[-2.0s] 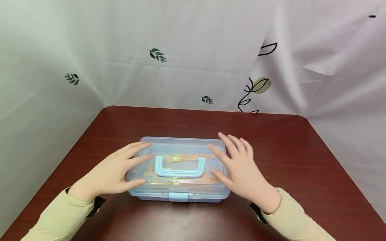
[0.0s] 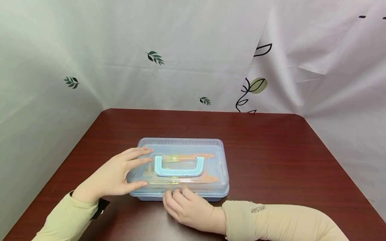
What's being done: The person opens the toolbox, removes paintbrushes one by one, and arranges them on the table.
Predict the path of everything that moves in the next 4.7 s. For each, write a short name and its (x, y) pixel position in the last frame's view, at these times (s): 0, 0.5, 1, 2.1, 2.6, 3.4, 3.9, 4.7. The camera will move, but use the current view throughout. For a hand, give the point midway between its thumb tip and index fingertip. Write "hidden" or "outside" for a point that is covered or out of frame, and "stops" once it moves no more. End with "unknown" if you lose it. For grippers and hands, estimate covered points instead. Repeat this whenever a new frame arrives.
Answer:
right hand: (164, 203) (165, 203) (163, 204) (164, 206) (162, 207) (163, 206) (165, 213) (169, 225)

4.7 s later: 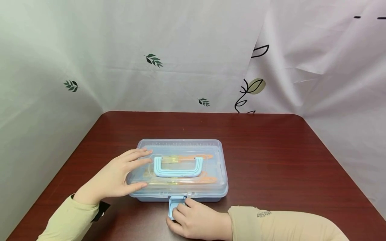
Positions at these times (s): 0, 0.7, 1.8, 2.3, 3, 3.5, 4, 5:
left hand: (146, 174) (146, 174) (146, 174) (147, 174) (147, 174) (145, 182) (146, 183) (147, 184)
right hand: (168, 226) (173, 223) (176, 224) (190, 209) (209, 182) (210, 184) (211, 183) (210, 180)

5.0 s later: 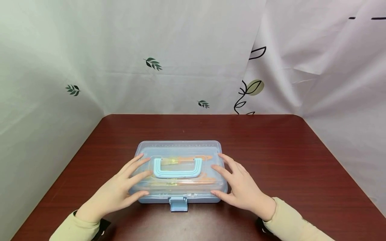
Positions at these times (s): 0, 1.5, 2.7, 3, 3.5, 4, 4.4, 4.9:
blue toolbox with clear lid: (178, 172) (178, 170) (178, 168) (178, 170) (178, 170) (178, 168) (178, 166) (178, 164)
left hand: (147, 185) (147, 174) (135, 169) (135, 167) (135, 155) (137, 142) (138, 132) (140, 126)
right hand: (209, 181) (214, 180) (215, 163) (215, 161) (214, 152) (214, 141) (214, 131) (215, 126)

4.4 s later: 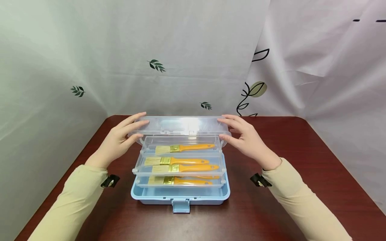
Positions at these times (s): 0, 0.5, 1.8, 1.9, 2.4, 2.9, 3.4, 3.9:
left hand: (141, 130) (143, 125) (133, 124) (133, 123) (135, 120) (134, 116) (126, 113) (123, 113)
right hand: (217, 130) (218, 124) (217, 114) (217, 114) (220, 113) (223, 117) (229, 110) (236, 110)

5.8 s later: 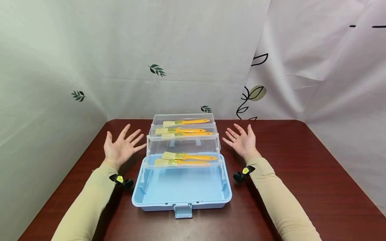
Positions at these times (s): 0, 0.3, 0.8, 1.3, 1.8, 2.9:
left hand: (115, 125) (114, 122) (120, 117) (146, 130) (160, 149) (160, 152)
right hand: (240, 123) (245, 121) (243, 118) (240, 114) (234, 112) (207, 87)

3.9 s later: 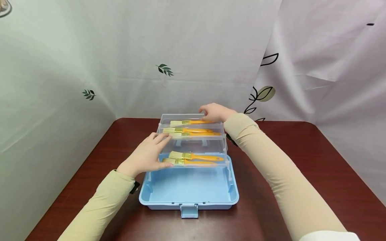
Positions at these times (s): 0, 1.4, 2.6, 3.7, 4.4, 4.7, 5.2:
orange-handled paintbrush: (193, 123) (193, 122) (194, 120) (199, 104) (206, 117) (209, 123) (219, 127)
right hand: (196, 117) (197, 121) (198, 121) (199, 108) (206, 122) (209, 129) (218, 132)

